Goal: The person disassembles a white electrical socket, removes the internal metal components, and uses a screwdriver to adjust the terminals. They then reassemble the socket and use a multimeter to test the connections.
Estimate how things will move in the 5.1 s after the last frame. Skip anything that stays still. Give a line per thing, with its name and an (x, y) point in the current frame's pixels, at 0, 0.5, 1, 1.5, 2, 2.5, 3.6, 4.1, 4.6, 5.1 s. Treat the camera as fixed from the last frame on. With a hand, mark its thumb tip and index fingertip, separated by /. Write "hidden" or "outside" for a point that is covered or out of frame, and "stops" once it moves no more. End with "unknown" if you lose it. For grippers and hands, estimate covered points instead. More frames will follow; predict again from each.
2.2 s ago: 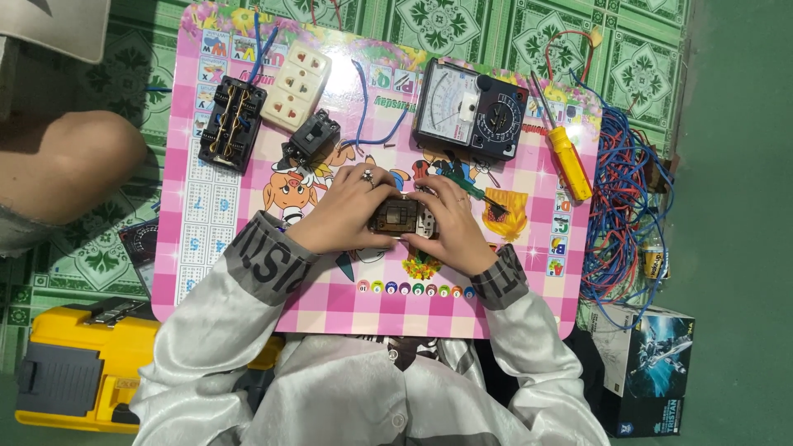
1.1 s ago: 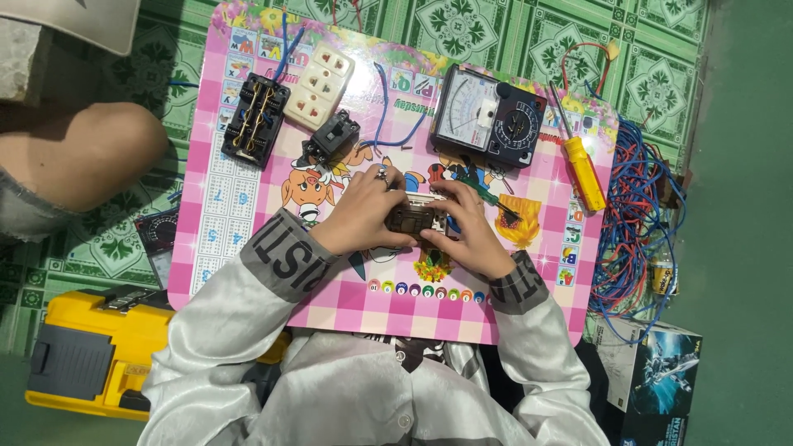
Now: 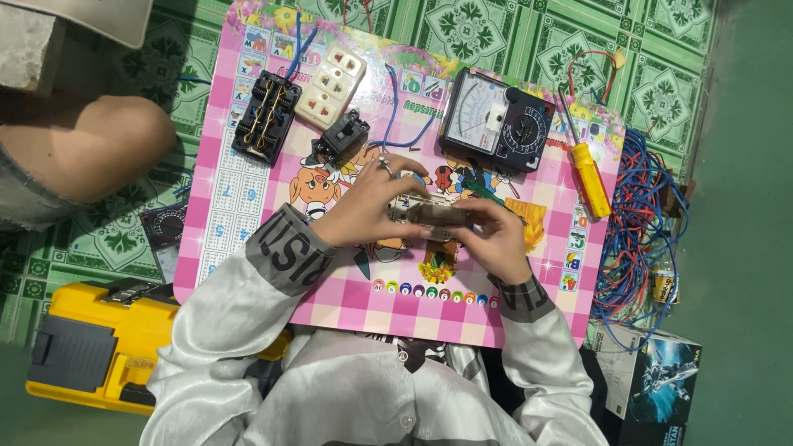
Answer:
white electrical socket with dark brown cover: (428, 213) (426, 219) (429, 222) (420, 227) (444, 224) (428, 219) stops
left hand: (427, 233)/(425, 201) (419, 207)/(434, 192) (429, 210)/(435, 201) (424, 206)/(433, 199) (435, 246)/(452, 201) (435, 225)/(434, 198) (428, 226)/(427, 203) (423, 225)/(419, 203) stops
right hand: (450, 231)/(457, 206) (460, 252)/(460, 251) (449, 243)/(444, 240) (437, 240)/(440, 232) (472, 229)/(477, 214) (453, 218)/(456, 202) (449, 232)/(451, 206) (446, 233)/(452, 211) (445, 232)/(452, 209) (450, 226)/(456, 204)

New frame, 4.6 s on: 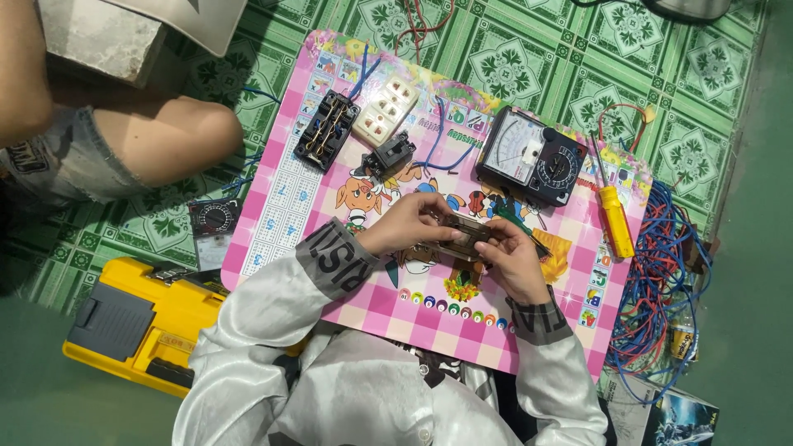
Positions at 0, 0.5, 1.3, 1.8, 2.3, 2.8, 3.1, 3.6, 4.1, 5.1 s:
white electrical socket with dark brown cover: (456, 237) (456, 236) (452, 231) (454, 233) (451, 231) (450, 228) (451, 227) (449, 230) (451, 232) (464, 223)
left hand: (455, 237)/(452, 220) (455, 235)/(452, 217) (449, 225)/(443, 210) (448, 230)/(443, 213) (447, 229)/(445, 210) (449, 224)/(441, 210) (451, 247)/(455, 194) (432, 251)/(450, 204) (432, 250)/(449, 210) (464, 241)/(463, 182)
right hand: (474, 247)/(483, 227) (479, 243)/(486, 224) (495, 229)/(501, 208) (458, 253)/(464, 218) (455, 250)/(463, 218) (454, 247)/(459, 220) (454, 245)/(458, 216) (454, 246)/(458, 217) (455, 250)/(459, 216) (462, 248)/(472, 222)

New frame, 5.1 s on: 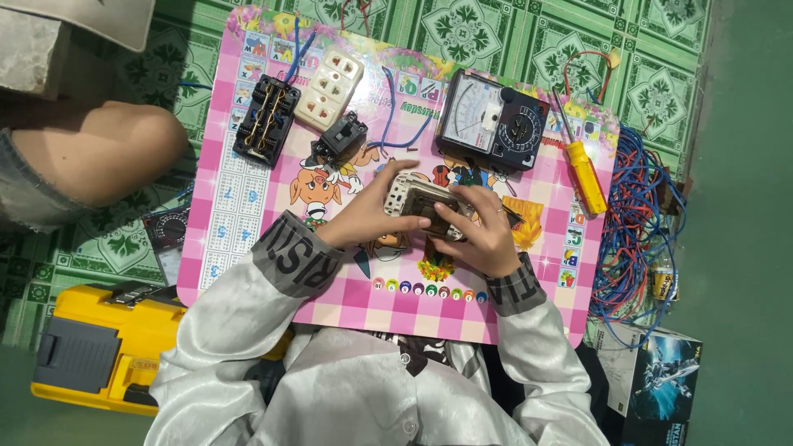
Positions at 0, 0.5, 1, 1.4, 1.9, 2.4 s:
left hand: (427, 227)/(420, 163) (432, 219)/(424, 197) stops
right hand: (429, 233)/(435, 205) (430, 231)/(438, 213) (432, 231)/(439, 214) (432, 232)/(439, 214) (439, 241)/(462, 186) (443, 225)/(480, 175)

